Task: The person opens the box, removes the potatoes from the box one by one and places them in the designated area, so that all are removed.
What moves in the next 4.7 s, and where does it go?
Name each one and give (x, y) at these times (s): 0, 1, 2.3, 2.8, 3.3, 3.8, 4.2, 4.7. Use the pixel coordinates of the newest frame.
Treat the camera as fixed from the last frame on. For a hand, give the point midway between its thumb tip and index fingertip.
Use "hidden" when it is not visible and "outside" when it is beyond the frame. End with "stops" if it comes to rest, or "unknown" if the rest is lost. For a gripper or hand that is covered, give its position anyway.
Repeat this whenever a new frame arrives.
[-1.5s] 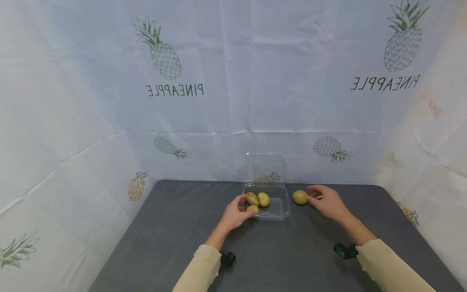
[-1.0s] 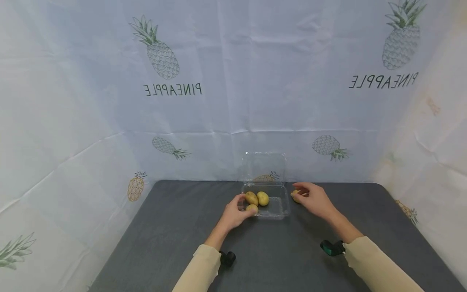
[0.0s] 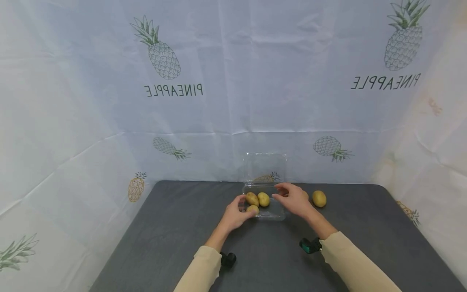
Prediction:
small yellow potato: (264, 200) (264, 200) (263, 197) (265, 196) (272, 195) (283, 197) (294, 198) (309, 197)
right hand: (275, 193) (264, 195) (260, 198) (262, 197) (269, 197) (280, 199) (291, 200) (306, 198)

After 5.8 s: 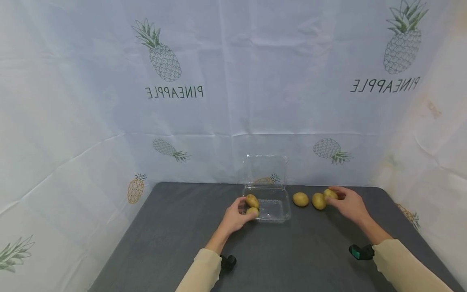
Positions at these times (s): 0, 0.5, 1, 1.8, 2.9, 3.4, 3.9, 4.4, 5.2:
small yellow potato: (331, 195) (335, 200) stops
right hand: (330, 195) (335, 199) (337, 201) (332, 199) (290, 200) (275, 202) (264, 206) (257, 208) (252, 212)

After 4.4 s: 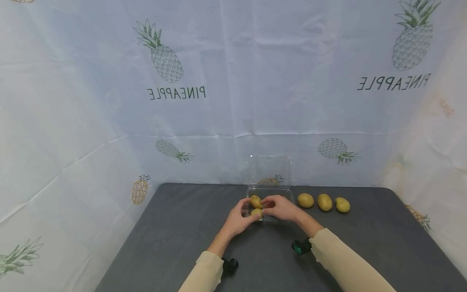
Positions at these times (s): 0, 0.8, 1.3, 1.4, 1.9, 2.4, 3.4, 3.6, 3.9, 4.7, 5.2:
round yellow potato: (257, 213) (256, 213) (262, 210) (264, 210) (271, 207) (283, 209) (305, 211) (308, 211) (310, 214) stops
right hand: (261, 210) (256, 214) (261, 211) (263, 210) (271, 207) (283, 209) (308, 210) (311, 211) (312, 214) (311, 215) (300, 205)

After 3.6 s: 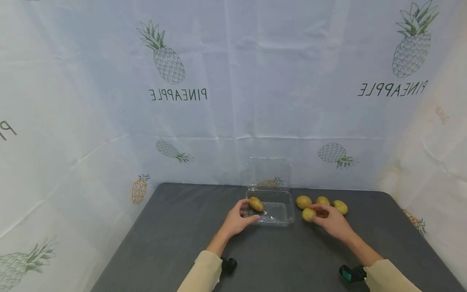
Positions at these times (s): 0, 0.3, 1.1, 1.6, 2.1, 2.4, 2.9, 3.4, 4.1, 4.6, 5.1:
right hand: (311, 215) (312, 218) (312, 218) (301, 208) (288, 204) (281, 203) (271, 201) (264, 200) (257, 202) stops

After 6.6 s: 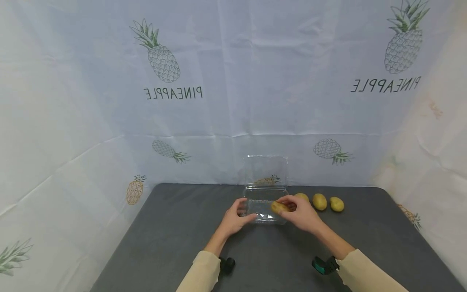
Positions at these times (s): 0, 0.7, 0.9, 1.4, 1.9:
oblong brownish potato: (279, 208) (296, 213) (301, 213) (317, 212) (326, 213)
right hand: (279, 209) (296, 213) (302, 213) (318, 212) (327, 214)

